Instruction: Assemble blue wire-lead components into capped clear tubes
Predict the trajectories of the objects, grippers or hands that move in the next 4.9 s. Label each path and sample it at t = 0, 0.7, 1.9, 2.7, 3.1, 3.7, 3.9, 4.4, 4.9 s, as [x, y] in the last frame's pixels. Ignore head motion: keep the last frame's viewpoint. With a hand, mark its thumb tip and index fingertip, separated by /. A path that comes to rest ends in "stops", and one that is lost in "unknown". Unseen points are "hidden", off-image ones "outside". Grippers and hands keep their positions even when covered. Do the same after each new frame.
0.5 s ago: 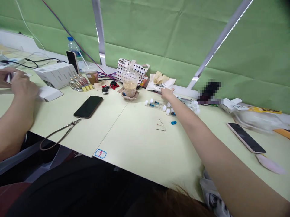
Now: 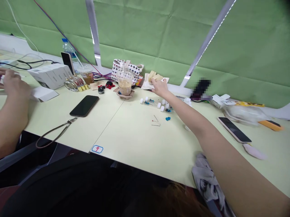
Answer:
small blue plastic component: [168, 119] hidden [155, 116] [146, 119] [146, 119] [147, 120] [147, 120] [147, 121] [147, 117]
thin wire lead with red bead: [155, 121] [155, 121] hidden hidden [156, 119] [157, 122] [156, 123] [155, 122] [149, 114]
thin plain wire lead: [156, 118] hidden hidden hidden hidden hidden hidden hidden [150, 121]
right hand: [152, 88]/[152, 82] [160, 119]/[164, 110] [154, 122]/[155, 117] [152, 118]/[153, 119] [156, 113]/[157, 114] [158, 115]/[158, 116] [157, 115]/[158, 116] [152, 118]/[154, 118] [152, 123]/[154, 121]

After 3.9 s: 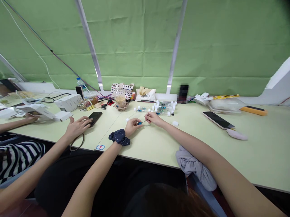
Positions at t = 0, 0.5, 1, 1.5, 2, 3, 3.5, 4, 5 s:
thin wire lead with red bead: [144, 122] [142, 121] [138, 116] [138, 115] [138, 115] [138, 116] stops
thin plain wire lead: hidden hidden [145, 125] [148, 118] [149, 120] [148, 121] [148, 120] [144, 118] [143, 120]
right hand: [144, 116]/[146, 118] [141, 119]/[143, 119] [145, 126]/[146, 124] [149, 119]/[149, 119] [152, 121]/[150, 123] [152, 122]/[149, 123] [152, 122]/[149, 123] [147, 118]/[145, 120] [144, 121]/[142, 122]

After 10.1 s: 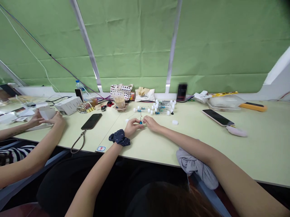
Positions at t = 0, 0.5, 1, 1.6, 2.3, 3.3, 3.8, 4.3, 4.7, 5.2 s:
small blue plastic component: [141, 122] [141, 123] [140, 123] [140, 123] [140, 122] [137, 119] [137, 120] [137, 119] [138, 120] [135, 118]
thin wire lead with red bead: [141, 118] [140, 118] [140, 117] [140, 118] [140, 117] [134, 116] hidden hidden hidden hidden
small black plug: [172, 113] [172, 113] [172, 113] [172, 113] [172, 113] hidden hidden hidden [141, 122] [137, 117]
left hand: [143, 126]/[140, 123] [143, 126]/[140, 123] [143, 125]/[140, 123] [143, 125]/[140, 123] [143, 125]/[141, 122] [139, 121]/[138, 120] [138, 120]/[138, 119] [137, 119]/[137, 118] [138, 121]/[137, 119] [135, 119]/[133, 117]
right hand: [143, 120]/[144, 123] [143, 120]/[143, 123] [143, 122]/[143, 122] [143, 121]/[144, 121] [144, 119]/[145, 119] [171, 113]/[174, 111] [171, 113]/[174, 112] unknown

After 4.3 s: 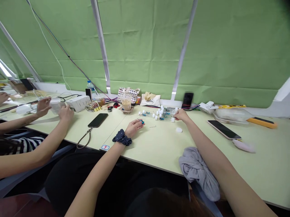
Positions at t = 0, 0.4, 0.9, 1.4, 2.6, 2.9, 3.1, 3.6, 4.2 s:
small black plug: hidden [147, 125] [144, 120] [147, 123] stops

